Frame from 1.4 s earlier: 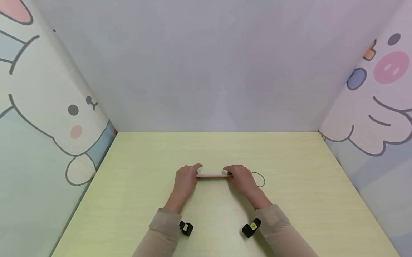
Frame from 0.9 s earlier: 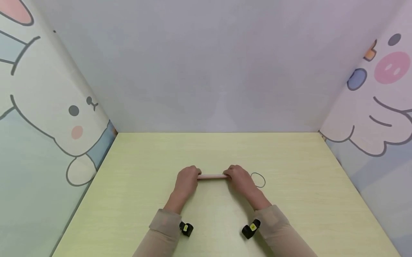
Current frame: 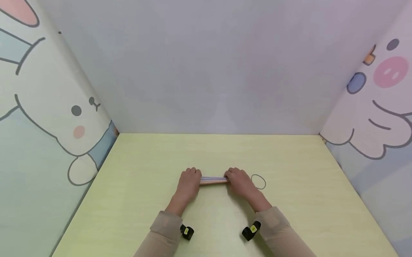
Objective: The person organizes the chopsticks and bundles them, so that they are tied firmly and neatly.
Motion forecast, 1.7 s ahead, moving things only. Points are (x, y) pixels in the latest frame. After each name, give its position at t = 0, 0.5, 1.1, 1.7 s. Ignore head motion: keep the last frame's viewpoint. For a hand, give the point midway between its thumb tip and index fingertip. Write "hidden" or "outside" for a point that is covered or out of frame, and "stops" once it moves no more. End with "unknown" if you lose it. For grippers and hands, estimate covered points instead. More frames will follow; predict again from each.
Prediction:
bundle of pastel chopsticks: (214, 180) (214, 178) (212, 170) (213, 170)
left hand: (197, 183) (197, 179) (193, 167) (194, 164)
right hand: (228, 182) (225, 180) (226, 172) (238, 159)

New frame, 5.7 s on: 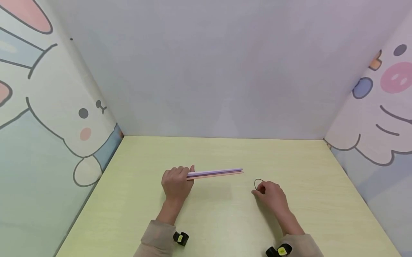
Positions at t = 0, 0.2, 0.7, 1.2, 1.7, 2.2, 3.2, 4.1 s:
bundle of pastel chopsticks: (207, 173) (207, 174) (208, 176) (208, 176) (208, 176) (206, 174) (210, 176) (213, 180)
blue rubber band: (259, 183) (260, 184) (259, 181) (254, 173) (245, 171) (241, 173) (237, 179) (238, 181)
right hand: (258, 195) (259, 195) (261, 186) (257, 178) (252, 178) (245, 191) (227, 199) (239, 188)

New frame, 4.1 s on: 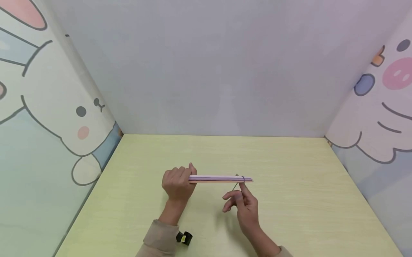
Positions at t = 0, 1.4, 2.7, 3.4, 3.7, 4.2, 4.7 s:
bundle of pastel chopsticks: (212, 179) (211, 183) (204, 179) (204, 176) (205, 175) (208, 176) (207, 178)
right hand: (239, 187) (242, 189) (230, 194) (221, 200) (228, 202) (245, 188) (240, 185)

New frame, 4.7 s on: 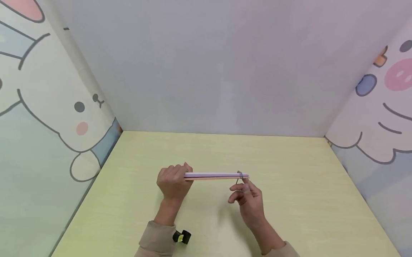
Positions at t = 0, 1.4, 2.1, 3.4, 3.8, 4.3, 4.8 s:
bundle of pastel chopsticks: (207, 176) (208, 177) (206, 176) (216, 182) stops
blue rubber band: (240, 178) (242, 179) (236, 176) (236, 185) (232, 182) stops
left hand: (183, 173) (184, 173) (184, 173) (194, 174) (189, 174) (189, 173) (192, 176)
right hand: (241, 184) (248, 182) (245, 179) (231, 189) (234, 187) (233, 185) (229, 186)

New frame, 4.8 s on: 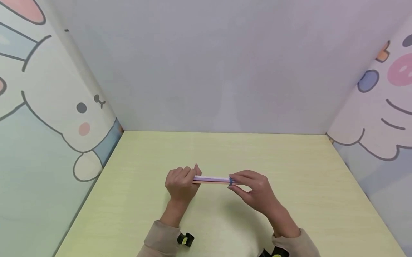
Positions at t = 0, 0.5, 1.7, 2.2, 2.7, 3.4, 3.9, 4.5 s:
blue rubber band: (231, 181) (228, 181) (228, 182) (225, 183) (225, 185) (222, 184) stops
left hand: (193, 175) (191, 175) (196, 175) (195, 176) (199, 177) (199, 178) (196, 178) (200, 179)
right hand: (230, 185) (230, 185) (227, 187) (226, 187) (221, 188) (217, 189) (220, 189) (216, 188)

